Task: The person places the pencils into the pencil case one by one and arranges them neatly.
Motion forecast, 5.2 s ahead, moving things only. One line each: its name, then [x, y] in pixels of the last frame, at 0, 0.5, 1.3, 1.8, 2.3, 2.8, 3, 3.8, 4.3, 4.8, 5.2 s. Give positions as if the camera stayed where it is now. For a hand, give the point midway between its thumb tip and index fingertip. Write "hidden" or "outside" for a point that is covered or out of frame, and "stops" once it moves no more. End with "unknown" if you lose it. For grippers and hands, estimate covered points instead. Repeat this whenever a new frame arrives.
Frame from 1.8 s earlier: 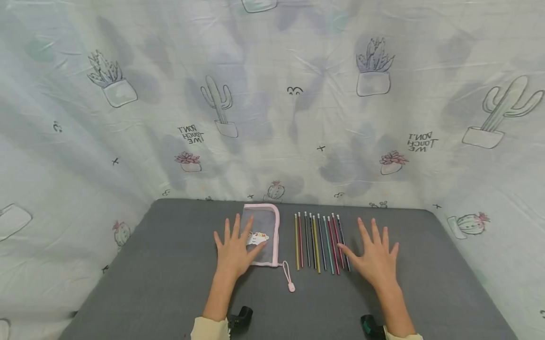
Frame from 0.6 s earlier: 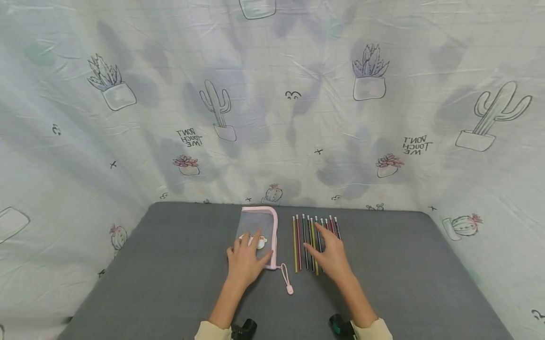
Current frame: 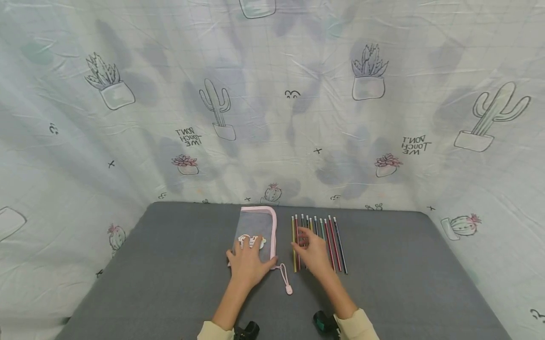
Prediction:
yellow pencil: [294, 244] [294, 244] [293, 244] [291, 245] [287, 246] [287, 245] [286, 246] [286, 245] [283, 239] [280, 234] [277, 231]
right hand: [292, 238] [288, 238] [284, 239] [284, 238] [283, 241] [283, 242] [282, 241] [283, 241] [280, 234] [278, 229] [276, 226]

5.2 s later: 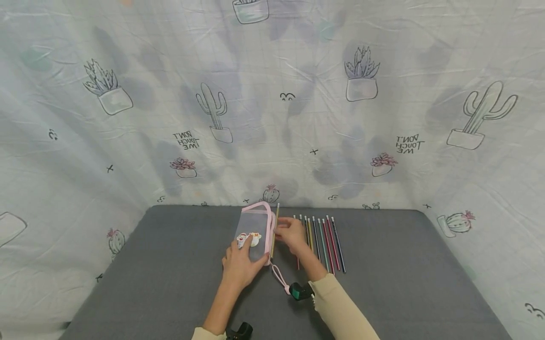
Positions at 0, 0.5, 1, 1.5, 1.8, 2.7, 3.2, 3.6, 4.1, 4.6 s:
yellow pencil: [275, 231] [272, 234] [264, 236] [256, 234] [243, 236] stops
right hand: [274, 226] [271, 229] [266, 231] [266, 230] [271, 229] [292, 226] [293, 230] [289, 231] [285, 236] [284, 238]

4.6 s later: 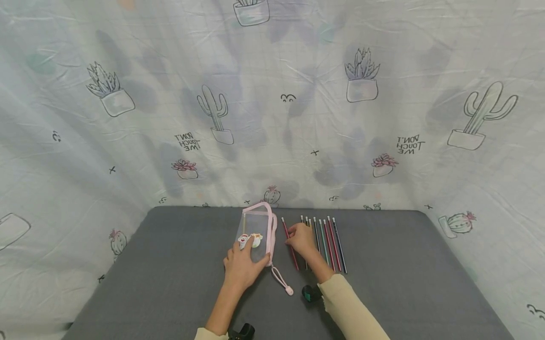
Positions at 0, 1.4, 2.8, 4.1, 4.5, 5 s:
red pencil: [290, 244] [287, 243] [278, 236] [270, 235] [263, 236] [254, 238]
right hand: [285, 239] [285, 236] [276, 228] [268, 229] stops

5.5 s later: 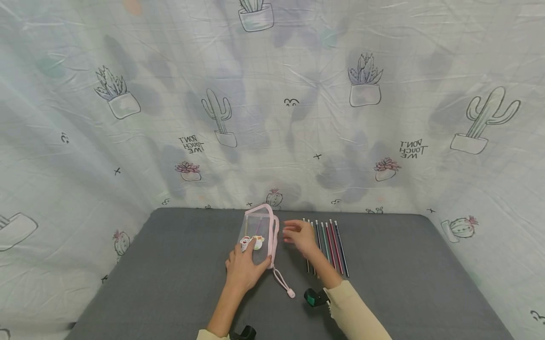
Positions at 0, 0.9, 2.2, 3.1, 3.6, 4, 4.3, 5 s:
black pencil: [307, 246] [306, 246] [297, 247] [295, 248] [294, 249] [291, 246] [288, 242] [279, 235]
right hand: [282, 229] [301, 232] [293, 240] [292, 241] [292, 241] [289, 238] [286, 234] [279, 226]

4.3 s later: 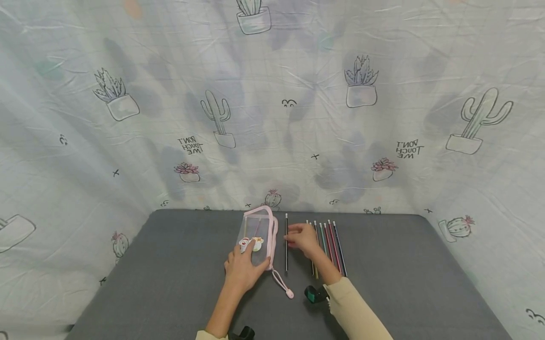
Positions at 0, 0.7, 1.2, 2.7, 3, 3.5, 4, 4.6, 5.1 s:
black pencil: [286, 243] [278, 235] [275, 234] [256, 241] stops
right hand: [285, 234] [278, 226] [274, 229] [276, 232] [284, 231] [297, 234] [303, 235] [301, 236] [298, 240]

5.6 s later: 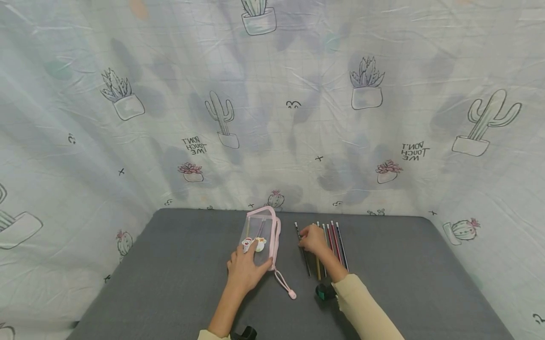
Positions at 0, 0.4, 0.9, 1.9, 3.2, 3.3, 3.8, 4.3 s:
dark green pencil: [302, 249] [300, 250] [299, 250] [294, 249] [280, 238] [280, 237] [277, 238] [272, 239]
right hand: [299, 242] [298, 242] [296, 241] [293, 240] [280, 229] [280, 228] [276, 231] [272, 231]

